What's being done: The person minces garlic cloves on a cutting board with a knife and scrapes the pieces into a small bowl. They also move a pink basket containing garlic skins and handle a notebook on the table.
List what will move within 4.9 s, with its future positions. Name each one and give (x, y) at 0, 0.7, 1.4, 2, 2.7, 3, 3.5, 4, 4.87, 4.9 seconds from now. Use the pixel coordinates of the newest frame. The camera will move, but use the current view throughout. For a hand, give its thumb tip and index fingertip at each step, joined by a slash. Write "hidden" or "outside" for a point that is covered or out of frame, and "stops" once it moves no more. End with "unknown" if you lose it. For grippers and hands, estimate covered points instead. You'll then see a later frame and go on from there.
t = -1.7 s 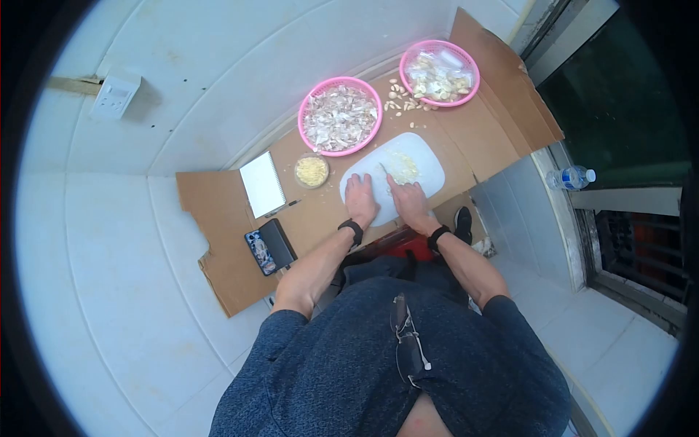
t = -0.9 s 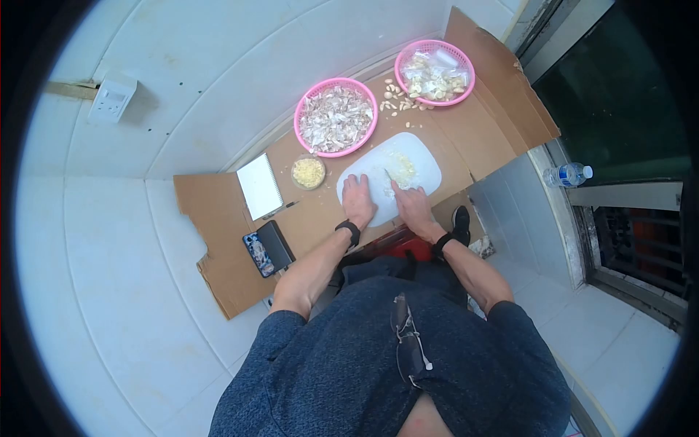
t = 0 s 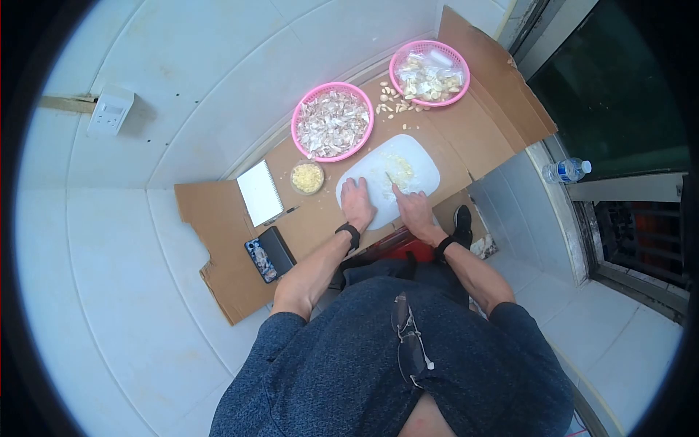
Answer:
small knife with yellow handle: (393, 186) (394, 188) (392, 187) (393, 187) (387, 189) (389, 189) (391, 190) (391, 189) (422, 152) (422, 151)
left hand: (373, 210)/(363, 184) (373, 209)/(363, 187) (374, 211)/(364, 188) (371, 209)/(362, 186) (374, 209)/(365, 185) (375, 209)/(363, 184) (373, 210)/(363, 186) (374, 210)/(363, 185) (399, 196)/(393, 187) (406, 196)/(400, 187)
right hand: (400, 202)/(395, 185) (399, 205)/(394, 189) (397, 203)/(392, 186) (397, 201)/(392, 184) (394, 207)/(389, 189) (394, 206)/(389, 190) (396, 206)/(391, 189) (397, 205)/(391, 188) (419, 154)/(422, 143) (419, 152)/(422, 141)

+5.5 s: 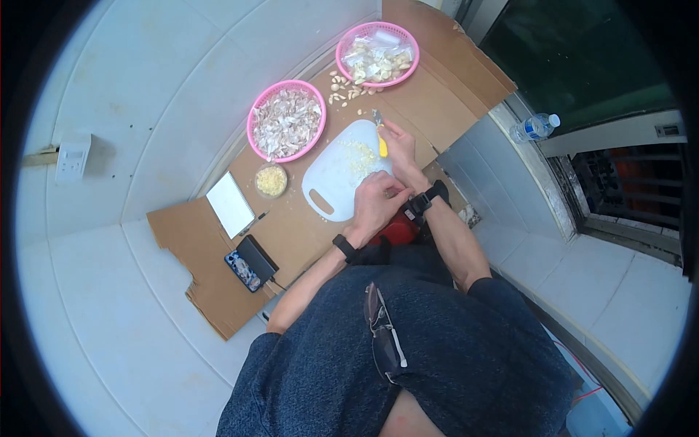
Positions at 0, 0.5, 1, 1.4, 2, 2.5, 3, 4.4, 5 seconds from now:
left hand: (406, 191)/(402, 188) (397, 191)/(398, 198) (412, 204)/(406, 206) (409, 202)/(401, 200) (391, 188)/(393, 192) (381, 188)/(387, 194) (371, 186)/(381, 193) (352, 182)/(365, 189) (346, 183)/(357, 189)
right hand: (377, 128)/(382, 119) (377, 131)/(381, 123) (380, 130)/(385, 122) (376, 130)/(381, 121) (378, 135)/(383, 126) (376, 139)/(381, 129) (374, 140)/(380, 127) (367, 137)/(373, 119) (368, 144)/(371, 126)

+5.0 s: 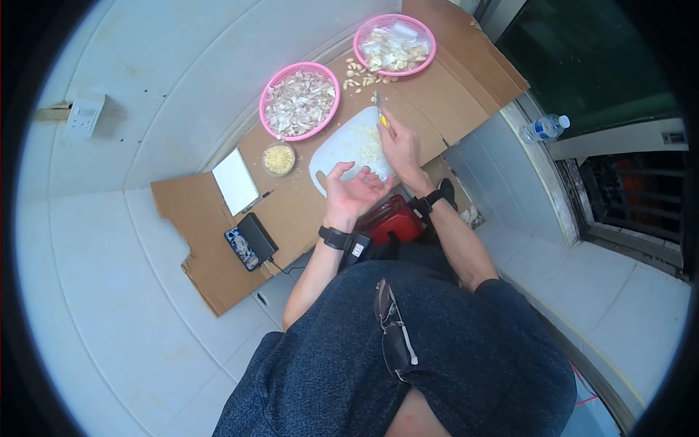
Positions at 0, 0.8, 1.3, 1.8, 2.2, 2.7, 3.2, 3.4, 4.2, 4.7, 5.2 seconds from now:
small knife with yellow handle: (382, 116) (378, 148) (379, 146) (383, 145) (378, 150) (370, 158) (368, 157) (367, 159) (375, 154) (381, 150) (373, 152)
left hand: (355, 163)/(365, 170) (358, 187)/(350, 160) (360, 187)/(351, 154) (362, 187)/(348, 153) (360, 186)/(345, 152) (361, 187)/(348, 153) (353, 182)/(335, 151) stops
right hand: (380, 127)/(384, 110) (384, 165)/(378, 147) (385, 165)/(379, 147) (390, 161)/(384, 142) (386, 165)/(379, 146) (380, 173)/(371, 155) (380, 174)/(370, 156) (378, 174)/(368, 157) (388, 171)/(378, 152) (390, 166)/(382, 148) (384, 169)/(375, 151)

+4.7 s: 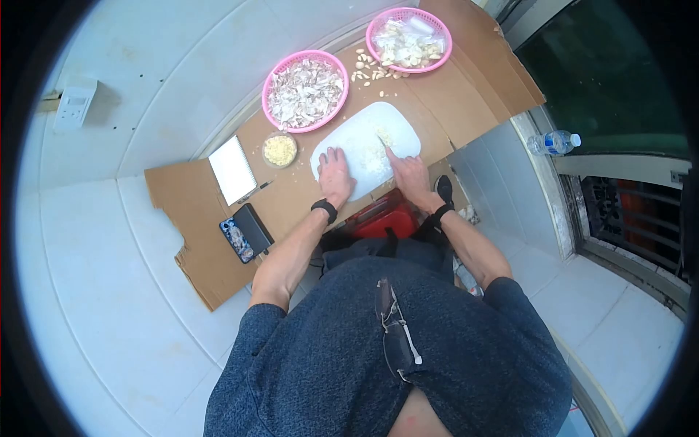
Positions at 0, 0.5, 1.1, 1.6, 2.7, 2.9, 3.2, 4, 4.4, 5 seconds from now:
small knife with yellow handle: (387, 149) (379, 150) (371, 155) (363, 153) (377, 153) (378, 153) (379, 153) (399, 146) (396, 148) (386, 146)
right hand: (395, 166)/(388, 147) (388, 169)/(381, 150) (382, 172)/(374, 154) (371, 173)/(363, 153) (385, 172)/(378, 153) (386, 171)/(380, 152) (386, 170)/(381, 152) (400, 164)/(399, 145) (398, 165)/(397, 146) (391, 163)/(387, 145)

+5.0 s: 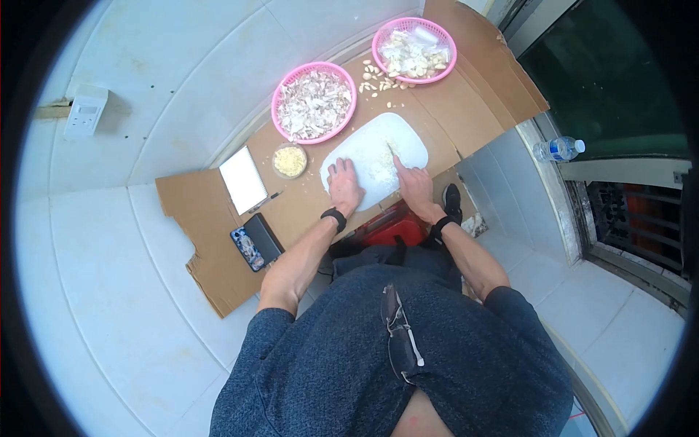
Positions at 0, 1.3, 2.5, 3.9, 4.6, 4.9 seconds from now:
small knife with yellow handle: (394, 156) (382, 162) (370, 162) (373, 165) (390, 159) (391, 158)
right hand: (399, 174)/(395, 155) (390, 182)/(382, 163) (379, 182)/(373, 164) (382, 181)/(374, 162) (395, 177)/(390, 158) (396, 176)/(391, 157)

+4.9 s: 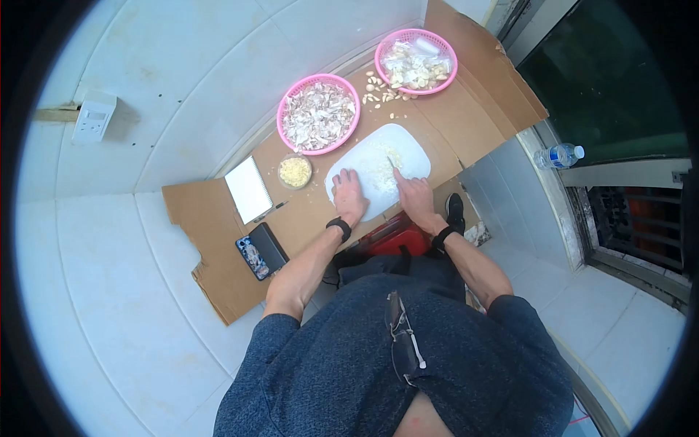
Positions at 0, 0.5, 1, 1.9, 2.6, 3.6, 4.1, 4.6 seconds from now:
small knife with yellow handle: (394, 168) (394, 169) (394, 171) (385, 180) (384, 179) (383, 180) (385, 180) (379, 181)
right hand: (400, 186)/(394, 168) (400, 188)/(395, 169) (400, 188)/(395, 170) (391, 197)/(386, 178) stops

